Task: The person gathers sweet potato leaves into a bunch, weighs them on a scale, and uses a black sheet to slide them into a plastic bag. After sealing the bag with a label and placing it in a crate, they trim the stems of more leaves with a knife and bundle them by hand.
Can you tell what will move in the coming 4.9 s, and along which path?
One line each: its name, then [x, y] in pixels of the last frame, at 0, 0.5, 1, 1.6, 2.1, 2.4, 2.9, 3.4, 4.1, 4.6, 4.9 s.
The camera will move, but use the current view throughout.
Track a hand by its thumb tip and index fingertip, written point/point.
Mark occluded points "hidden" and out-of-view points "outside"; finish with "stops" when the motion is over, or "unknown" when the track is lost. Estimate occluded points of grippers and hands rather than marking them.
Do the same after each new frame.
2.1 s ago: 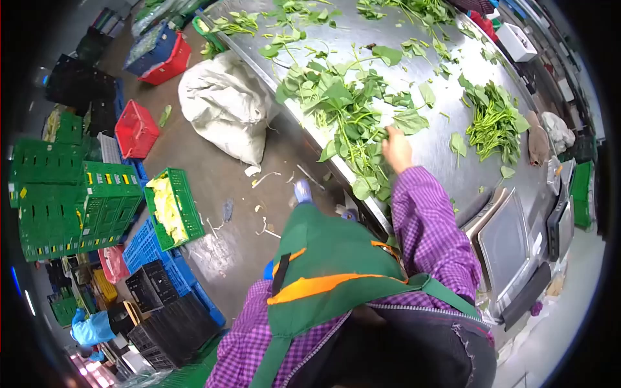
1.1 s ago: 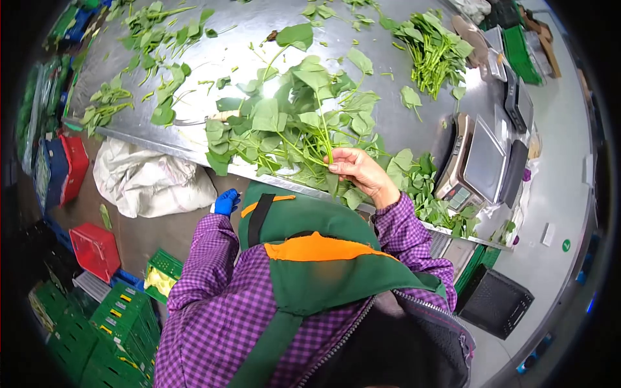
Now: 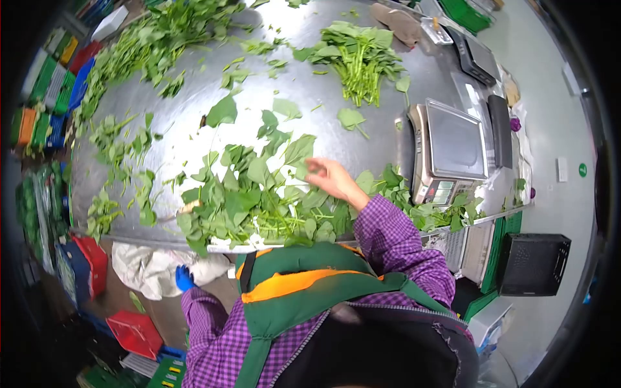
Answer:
bunch of sweet potato leaves: [359, 60] [359, 60] [359, 60] [417, 70] [469, 132] [468, 134] [468, 134] [473, 136] [469, 138] [478, 139] [475, 134]
loose pile of leafy trimmings: [257, 199] [246, 196] [319, 196] stops
left hand: [179, 266]/[176, 263] [191, 157]/[188, 148] [339, 59]/[335, 69] [419, 77]/[418, 80] [465, 155]/[461, 152] [456, 163]/[449, 155] [436, 157]/[435, 145] [480, 167]/[487, 165] [467, 157]/[471, 157] [462, 135]/[464, 128] [446, 158]/[439, 142]
right hand: [307, 185]/[306, 168] [276, 209]/[263, 192] [385, 88]/[386, 90] [431, 90]/[423, 87] [485, 161]/[481, 159] [473, 177]/[475, 173] [484, 178]/[482, 176] [477, 187]/[477, 181] [476, 182]/[475, 180] [476, 194]/[474, 189] [465, 163]/[467, 155]

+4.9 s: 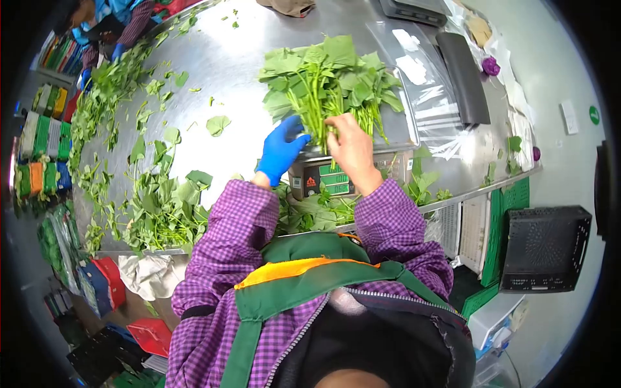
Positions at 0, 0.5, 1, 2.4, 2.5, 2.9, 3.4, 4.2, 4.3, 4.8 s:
left hand: [305, 136]/[298, 118] [304, 136]/[303, 129] [305, 135]/[302, 130] [314, 138]/[301, 117] [315, 136]/[296, 114] [334, 149]/[311, 120] [332, 147]/[318, 126] stops
right hand: [330, 136]/[329, 124] [334, 134]/[332, 125] [336, 134]/[334, 126] [345, 173]/[345, 156] [347, 175]/[345, 160] [356, 167]/[355, 160] [348, 164]/[349, 159] [348, 135]/[347, 123] [336, 134]/[335, 123] [367, 155]/[359, 147]

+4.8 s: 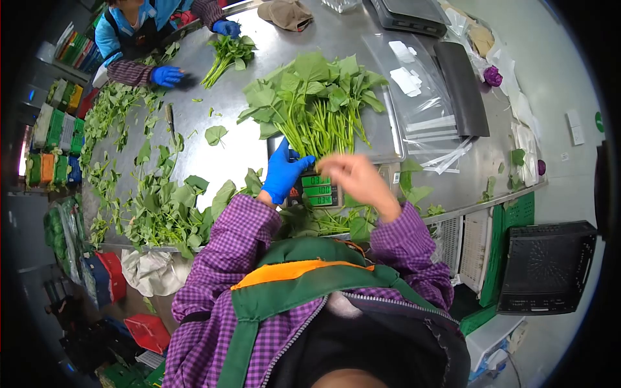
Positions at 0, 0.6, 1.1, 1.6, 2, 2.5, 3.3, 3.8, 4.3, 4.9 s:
left hand: [311, 159]/[299, 135] [305, 156]/[291, 140] [301, 159]/[296, 141] [302, 158]/[297, 144] [300, 173]/[282, 144] [290, 191]/[287, 170] [294, 190]/[292, 171] [293, 192]/[290, 172] [291, 195]/[288, 177] [284, 170]/[283, 147]
right hand: [337, 166]/[331, 158] [302, 154]/[302, 146] [310, 148]/[308, 138] [318, 209]/[316, 203] [333, 162]/[337, 157] [358, 140]/[364, 133] [350, 128]/[361, 118] [354, 130]/[356, 129] [347, 133]/[349, 134] [333, 115]/[333, 108]

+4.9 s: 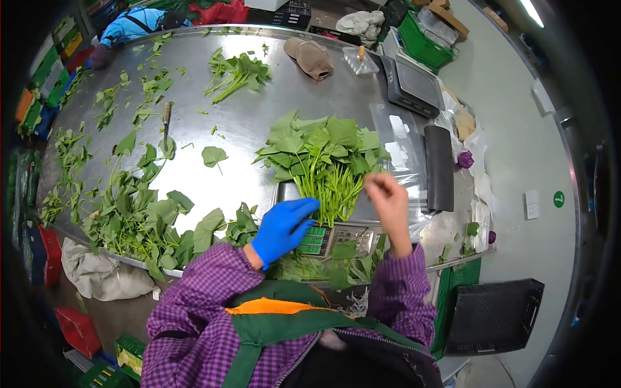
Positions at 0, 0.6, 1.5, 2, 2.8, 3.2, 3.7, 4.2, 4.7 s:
bunch of sweet potato leaves: [325, 163] [320, 163] [324, 165] [324, 165] [324, 165] [324, 165] [324, 165] [354, 167] [435, 217]
flexible black sheet: [440, 168] [440, 168] [440, 168] [440, 167] [438, 168] [452, 169] [417, 198] [428, 204] [428, 204]
left hand: [310, 221]/[316, 202] [335, 211]/[343, 186] [252, 222]/[257, 213] [270, 273]/[269, 263] [300, 250]/[301, 242] [289, 246]/[290, 237] [298, 188]/[269, 173] [360, 179]/[349, 164] [421, 232]/[415, 222]
right hand: [366, 186]/[366, 179] [348, 111]/[349, 110] [327, 295]/[329, 284] [434, 198]/[441, 196] [446, 206]/[453, 211] [462, 200]/[464, 199] [398, 235]/[397, 227] [356, 193]/[349, 181] [414, 240]/[424, 227]

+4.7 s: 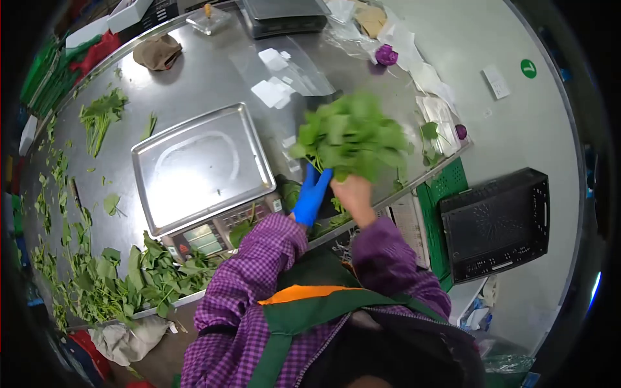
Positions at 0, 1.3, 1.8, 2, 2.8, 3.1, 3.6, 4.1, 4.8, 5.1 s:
bunch of sweet potato leaves: [351, 144] [327, 138] [346, 136] [362, 143] [361, 157] [391, 169] [403, 163] [403, 174] [387, 177] [370, 172]
flexible black sheet: [309, 107] [309, 107] [363, 137] [373, 146] [372, 165] [392, 166] [412, 181] [408, 185] [399, 187] [381, 185]
clear plastic bag: [281, 87] [281, 87] [281, 87] [281, 87] [281, 87] [281, 87] [301, 111] [309, 113] [320, 115] [314, 118]
left hand: [329, 174]/[323, 162] [320, 161]/[306, 157] [340, 141]/[333, 125] [361, 176]/[362, 135] [361, 174]/[355, 173] [385, 178]/[377, 183] [338, 142]/[335, 138] [344, 147]/[341, 139] [363, 147]/[362, 143] [333, 162]/[309, 150]
right hand: [327, 186]/[337, 164] [357, 144]/[361, 127] [375, 151]/[376, 149] [369, 167]/[369, 163] [384, 160]/[371, 131] [407, 211]/[407, 174] [407, 223]/[419, 194] [407, 224]/[419, 191] [397, 216]/[404, 181] [381, 209]/[390, 172]

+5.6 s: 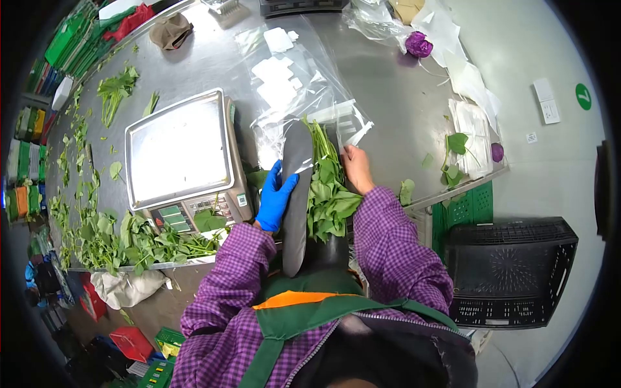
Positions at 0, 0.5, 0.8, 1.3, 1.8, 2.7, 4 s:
bunch of sweet potato leaves: [327, 184] [332, 176] [335, 167] [359, 180] [376, 162] [364, 194] [356, 203]
flexible black sheet: [306, 199] [314, 188] [315, 182] [331, 185] [375, 185] [523, 109] [429, 126]
clear plastic bag: [296, 97] [341, 137] [343, 163] [407, 330] [347, 264] [328, 360] [386, 290]
left hand: [296, 178]/[282, 163] [305, 191]/[312, 180] [303, 212]/[312, 202] [260, 199]/[261, 76] [340, 209]/[338, 133] [340, 249]/[358, 236] [336, 274]/[338, 277]
right hand: [342, 155]/[346, 149] [347, 207]/[350, 212] [347, 228]/[349, 231] [461, 164]/[436, 179] [410, 239]/[411, 229] [573, 232]/[579, 223] [375, 274]/[374, 264]

